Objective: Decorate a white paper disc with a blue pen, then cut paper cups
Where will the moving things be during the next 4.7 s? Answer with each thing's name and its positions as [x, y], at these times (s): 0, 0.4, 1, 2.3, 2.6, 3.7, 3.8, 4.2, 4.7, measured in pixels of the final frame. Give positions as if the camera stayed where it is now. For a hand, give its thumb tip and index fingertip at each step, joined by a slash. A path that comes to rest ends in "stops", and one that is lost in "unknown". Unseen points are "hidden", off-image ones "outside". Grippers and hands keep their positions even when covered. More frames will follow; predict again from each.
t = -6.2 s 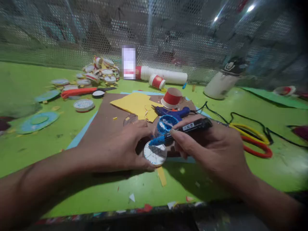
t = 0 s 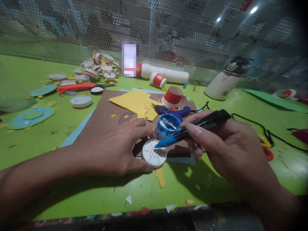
black marker with blue tip: [193, 130] [186, 133] [180, 133] [179, 138] [184, 137] [179, 137] [178, 137] [187, 134] [183, 135]
left hand: [157, 166]/[157, 145] [154, 162]/[156, 148] [154, 162]/[158, 148] [154, 168]/[152, 147] [153, 165]/[157, 147] [152, 166]/[152, 146] [152, 165]/[152, 147] [154, 168]/[150, 145] [155, 169]/[154, 146]
right hand: [182, 127]/[183, 130] [179, 132]/[177, 129] [170, 137]/[170, 134] [164, 139]/[169, 143] [169, 137]/[175, 139] [165, 138]/[174, 145] [164, 138]/[175, 147] [172, 132]/[180, 137] [169, 135]/[177, 140]

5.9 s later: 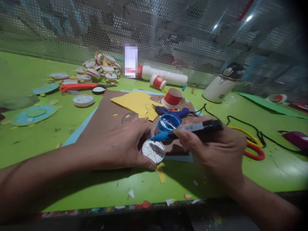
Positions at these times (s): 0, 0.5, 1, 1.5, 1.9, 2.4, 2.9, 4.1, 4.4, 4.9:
black marker with blue tip: [186, 132] [208, 128] [193, 132] [183, 132] [181, 134] [180, 137] [180, 135] [179, 133] [181, 130] [179, 132]
left hand: [157, 164]/[157, 143] [158, 170]/[155, 145] [153, 168]/[155, 147] [152, 165]/[153, 146] [152, 164]/[160, 145] [153, 165]/[153, 147] [153, 166]/[156, 147] [155, 167]/[159, 143] [154, 167]/[156, 144] [155, 167]/[158, 143]
right hand: [173, 129]/[184, 140] [198, 116]/[191, 120] [184, 131]/[180, 131] [177, 133]/[172, 135] [175, 135]/[171, 135] [168, 141]/[168, 140] [173, 136]/[172, 135] [171, 133]/[172, 132] [174, 127]/[175, 132] [171, 131]/[172, 132]

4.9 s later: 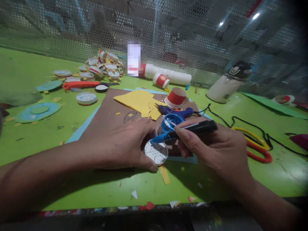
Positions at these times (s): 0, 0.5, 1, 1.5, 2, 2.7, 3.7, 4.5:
black marker with blue tip: [184, 133] [184, 134] [205, 133] [200, 129] [185, 133] [184, 135] [187, 133] [184, 136]
right hand: [176, 131]/[177, 133] [174, 133]/[180, 140] [196, 122]/[200, 139] [199, 118]/[193, 124] [177, 134]/[179, 133] [174, 138]/[173, 135] [177, 133]/[179, 137] [170, 136]/[177, 139]

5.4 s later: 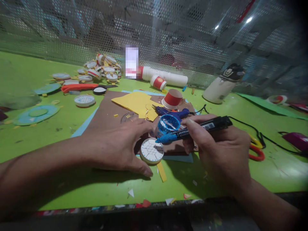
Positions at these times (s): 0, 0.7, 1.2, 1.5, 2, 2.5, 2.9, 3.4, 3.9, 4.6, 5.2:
black marker with blue tip: [193, 130] [180, 134] [179, 135] [179, 137] [179, 139] [185, 134] [180, 135] [179, 133] [179, 135] [182, 134] [179, 135]
left hand: [152, 174]/[155, 139] [151, 162]/[155, 144] [152, 163]/[156, 144] [152, 161]/[154, 145] [151, 161]/[154, 146] [153, 164]/[155, 143] [153, 165]/[157, 143] [153, 165]/[157, 143] [154, 168]/[158, 142] [157, 167]/[158, 143] [157, 167]/[157, 144]
right hand: [184, 123]/[183, 127] [170, 135]/[171, 133] [169, 135]/[170, 134] [167, 137]/[168, 134] [165, 138]/[168, 139] [176, 131]/[175, 132] [170, 133]/[171, 133] [165, 133]/[172, 135] [164, 135]/[172, 140] [172, 130]/[174, 133] [164, 135]/[170, 136]

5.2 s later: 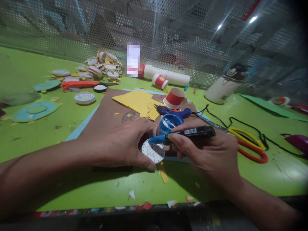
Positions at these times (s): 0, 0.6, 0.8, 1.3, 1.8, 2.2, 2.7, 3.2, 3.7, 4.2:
black marker with blue tip: [182, 135] [190, 135] [201, 136] [194, 135] [186, 137] [184, 138] [184, 143] [202, 135] [194, 132] [183, 134]
left hand: [158, 168]/[158, 144] [159, 168]/[156, 144] [159, 167]/[155, 145] [148, 166]/[159, 143] [152, 164]/[161, 146] [152, 164]/[160, 146] [153, 162]/[154, 147] [154, 165]/[157, 143] stops
right hand: [167, 135]/[173, 136] [175, 131]/[184, 140] [192, 128]/[193, 140] [184, 129]/[181, 133] [174, 133]/[175, 136] [173, 135]/[174, 137] [166, 143]/[169, 144] [187, 129]/[186, 131] [182, 131]/[187, 151] [171, 138]/[172, 136]

